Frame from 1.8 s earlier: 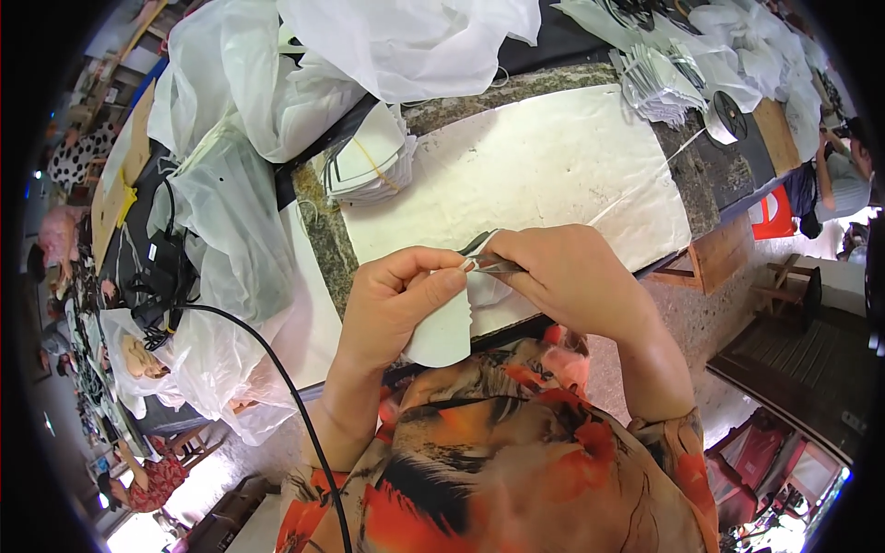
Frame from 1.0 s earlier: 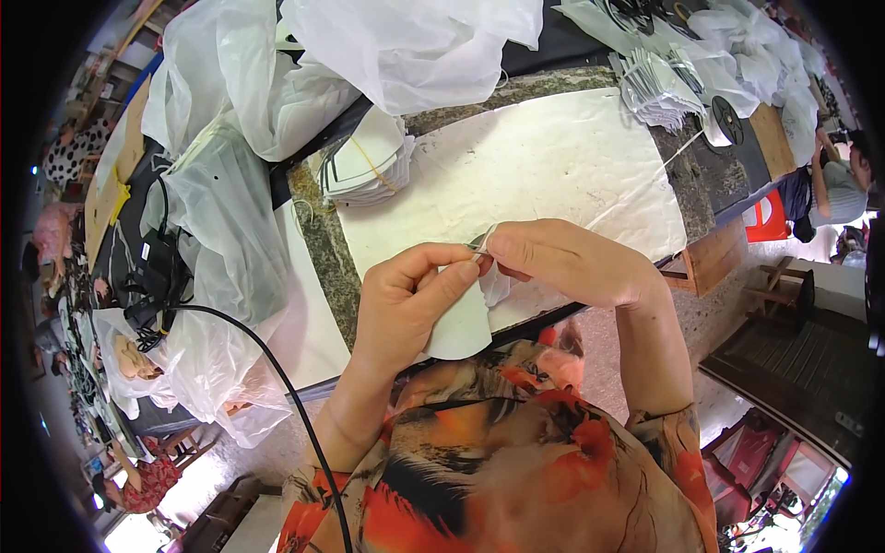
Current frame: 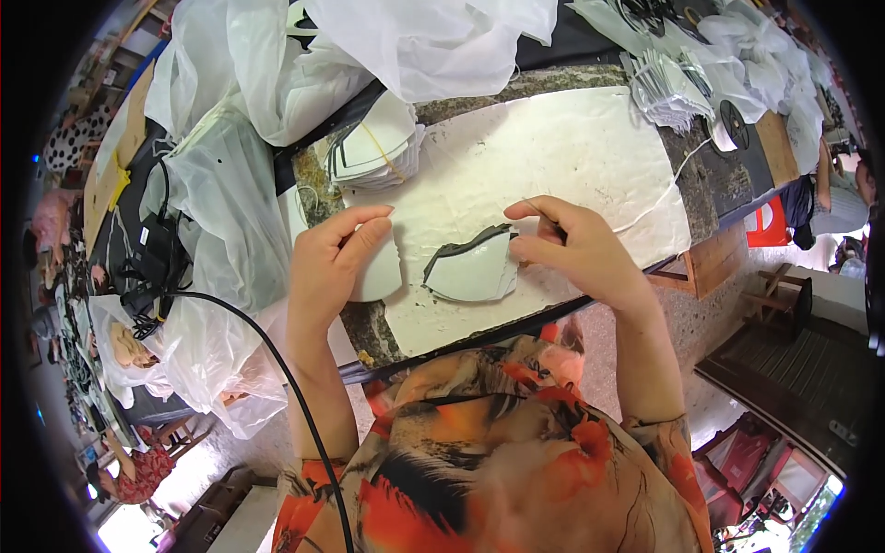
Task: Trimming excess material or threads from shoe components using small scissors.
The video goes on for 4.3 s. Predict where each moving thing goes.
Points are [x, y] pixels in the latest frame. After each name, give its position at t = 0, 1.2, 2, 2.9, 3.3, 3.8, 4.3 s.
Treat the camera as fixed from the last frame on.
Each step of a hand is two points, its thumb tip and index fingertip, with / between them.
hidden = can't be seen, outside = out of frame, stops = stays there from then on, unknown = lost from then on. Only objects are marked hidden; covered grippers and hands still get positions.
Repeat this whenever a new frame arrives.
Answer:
metal thread snips: hidden [487, 347] hidden [507, 343] [525, 323] [494, 255] [494, 253]
pale gray shoe piece with dark trim: [376, 268] [390, 248] stops
thin white tape strip: [655, 203] [621, 229] [621, 230] [598, 220] [600, 224] [596, 205] [598, 205]
left hand: [384, 227]/[384, 213] [484, 307]/[484, 290] [468, 316]/[466, 312] [442, 335]/[433, 325] [441, 333]/[431, 326] [454, 319]/[459, 297] [455, 318]/[459, 297]
right hand: [519, 244]/[514, 232] [500, 332]/[489, 320] [503, 334]/[492, 319] [495, 311]/[480, 298] [481, 322]/[478, 311] [480, 265]/[489, 261] [480, 262]/[494, 260]

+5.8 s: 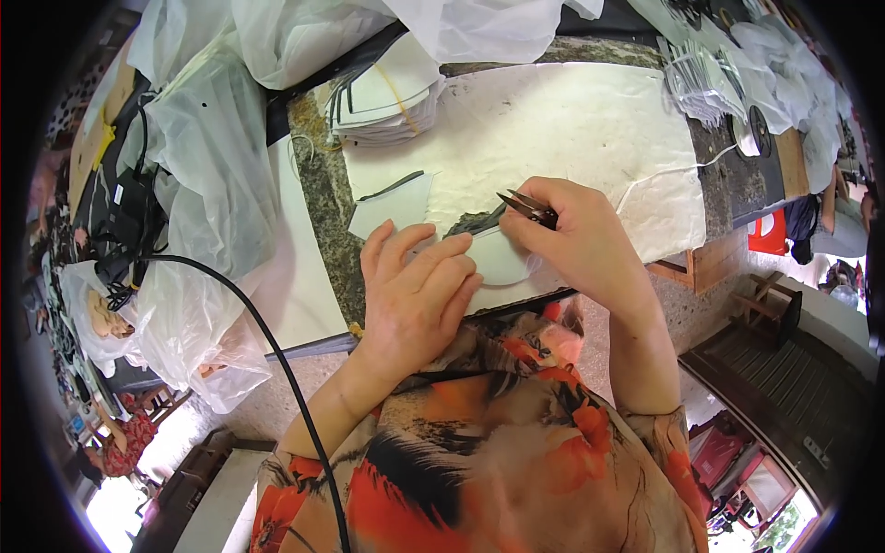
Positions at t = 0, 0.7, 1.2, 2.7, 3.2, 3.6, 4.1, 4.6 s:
metal thread snips: [531, 209] [547, 203] [551, 184] [552, 202] [591, 218] [577, 235] [586, 225] [583, 233]
pale gray shoe piece with dark trim: [495, 254] [495, 254] [495, 254] [495, 254] [511, 253] [502, 257] [505, 264] [493, 293]
thin white tape strip: [637, 182] [651, 175] [660, 163] [670, 159] [661, 183] stops
left hand: [468, 280]/[467, 268] [471, 278]/[483, 240] [472, 274]/[496, 231] [470, 273]/[503, 224] [471, 276]/[497, 230] [467, 278]/[491, 231] [475, 273]/[480, 249] [460, 289]/[482, 266]
right hand: [515, 215]/[531, 218] [530, 209]/[541, 218] [534, 195]/[547, 205] [541, 204]/[548, 203] [547, 242]/[550, 216] [538, 274]/[528, 245] [539, 238]/[536, 234] [533, 253]/[532, 246]

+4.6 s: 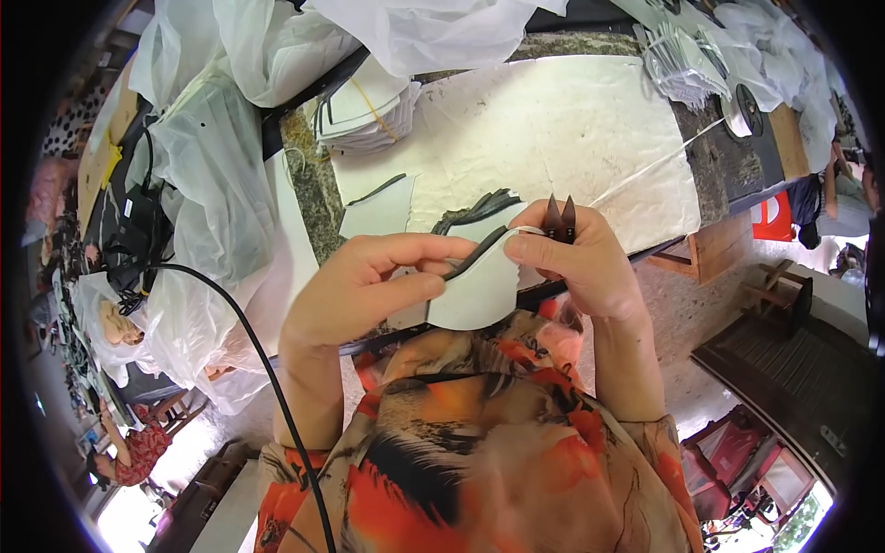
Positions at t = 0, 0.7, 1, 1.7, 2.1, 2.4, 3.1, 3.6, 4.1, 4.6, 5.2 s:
metal thread snips: [559, 223] [517, 273] [500, 270] [472, 271] [464, 262] [467, 275] [564, 237] [492, 315] [553, 226] [496, 217] [514, 202]
pale gray shoe piece with dark trim: [473, 288] [431, 299] [417, 305] [417, 323] [424, 324] [420, 324] [386, 257] [365, 214] stops
thin white tape strip: [637, 171] [639, 160] [625, 168] [617, 161] [622, 177] [620, 174] [622, 142] [629, 180] [609, 157] [604, 143] [609, 133]
left hand: [440, 285]/[461, 262] [473, 268]/[473, 241] [457, 273]/[453, 245] [447, 291]/[447, 277] [449, 283]/[448, 270] [447, 283]/[446, 273] [421, 220]/[413, 181] [471, 267]/[469, 266] [464, 297]/[468, 263] [464, 297]/[469, 260] [469, 284]/[470, 259]
right hand: [509, 246]/[510, 239] [526, 277]/[510, 264] [515, 275]/[521, 263] [482, 281]/[489, 269] [470, 278]/[474, 287] [465, 284]/[465, 296] [535, 246]/[531, 230] [496, 317]/[488, 297] [507, 242]/[514, 244] [475, 225]/[487, 224] [506, 211]/[515, 203]

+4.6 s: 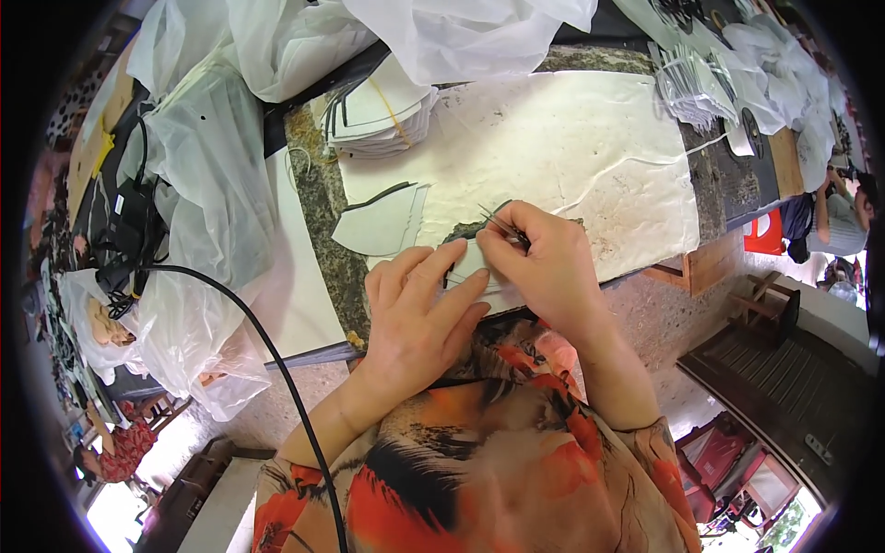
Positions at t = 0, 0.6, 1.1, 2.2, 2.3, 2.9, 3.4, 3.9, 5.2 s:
metal thread snips: [507, 229] [527, 215] [527, 207] [542, 198] [538, 200] [572, 220] [577, 239] [638, 247] [570, 245]
pale gray shoe piece with dark trim: [476, 263] [476, 263] [476, 263] [476, 263] [476, 263] [503, 259] [514, 278] [533, 287] [481, 308]
thin white tape strip: [619, 163] [625, 153] [632, 149] [638, 142] [639, 146] [640, 157] [637, 183] [673, 189] [661, 188]
left hand: [472, 308]/[481, 272] [477, 294]/[480, 270] [479, 290]/[480, 240] [476, 289]/[492, 236] [476, 288]/[490, 235] [482, 290]/[480, 233] [507, 256]/[491, 243] [493, 236]/[480, 240] [506, 292]/[502, 270]
right hand: [488, 236]/[498, 235] [519, 224]/[527, 216] [521, 216]/[529, 210] [528, 204]/[536, 210] [527, 206]/[536, 208] [542, 234]/[546, 213] [541, 250]/[548, 240] [587, 273]/[603, 252] [543, 270]/[540, 246]

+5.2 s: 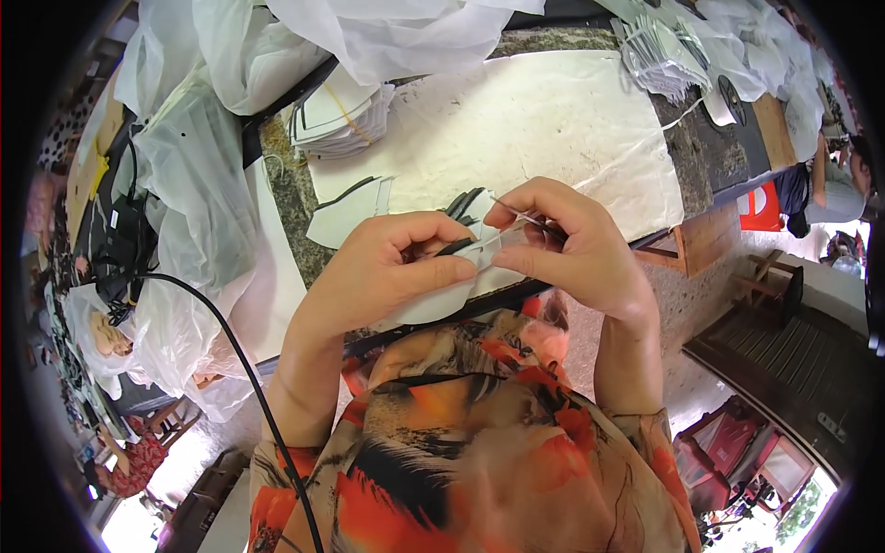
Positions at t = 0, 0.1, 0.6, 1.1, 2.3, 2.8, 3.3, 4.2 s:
metal thread snips: [532, 223] [526, 229] [519, 229] [491, 239] [473, 275] [465, 288] [455, 303] [470, 254]
pale gray shoe piece with dark trim: [440, 290] [439, 292] [427, 296] [396, 297] [349, 273] [332, 225] stops
thin white tape strip: [622, 155] [623, 155] [618, 152] [615, 147] [593, 183] [594, 198] [594, 194] [570, 177]
left hand: [470, 275]/[468, 254] [468, 276]/[466, 254] [459, 274]/[462, 258] [419, 258]/[432, 235] [369, 250]/[373, 221] [451, 304]/[457, 293] [429, 319]/[421, 317] [417, 286]/[400, 261]
right hand: [505, 250]/[502, 227] [502, 247]/[503, 225] [497, 244]/[492, 231] [492, 251]/[481, 245] [469, 253]/[436, 240] [416, 341]/[394, 341] [451, 313]/[451, 287] [447, 260]/[458, 255]

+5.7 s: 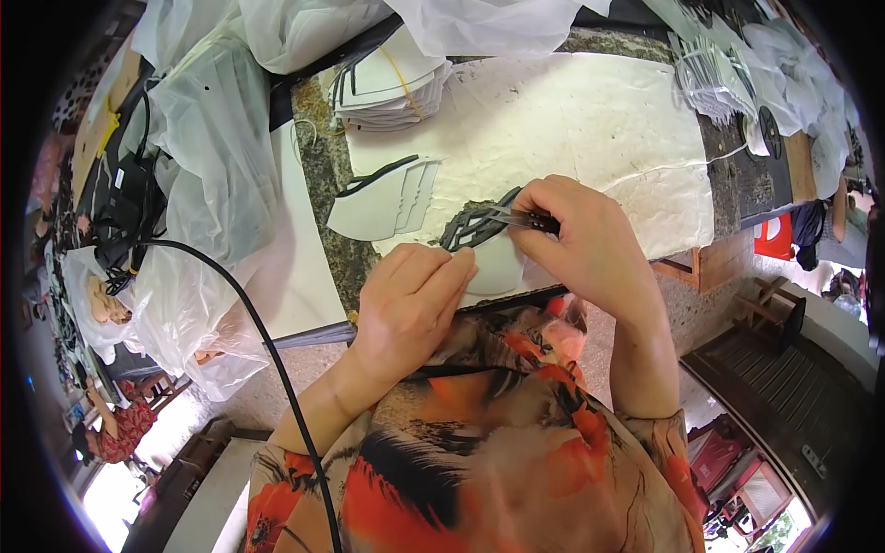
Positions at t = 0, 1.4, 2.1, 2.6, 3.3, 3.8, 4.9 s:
metal thread snips: [528, 220] [558, 218] [566, 220] [571, 209] [590, 195] [589, 210] [526, 267]
pale gray shoe piece with dark trim: [494, 264] [495, 262] [513, 271] [508, 286] [505, 244] [518, 229] [440, 291]
thin white tape strip: [650, 170] [674, 179] [687, 186] [691, 186] [689, 186] [691, 180] [663, 179]
left hand: [463, 275]/[471, 255] [462, 270]/[464, 241] [497, 259]/[490, 249] [465, 293]/[491, 272] [469, 265]/[472, 218] [469, 245]/[463, 226] [465, 263]/[464, 248]
right hand: [525, 230]/[533, 214] [535, 232]/[534, 224] [537, 235]/[538, 241] [549, 226]/[544, 234] [563, 206]/[559, 210] [550, 227]/[543, 214] [526, 283]/[538, 258]

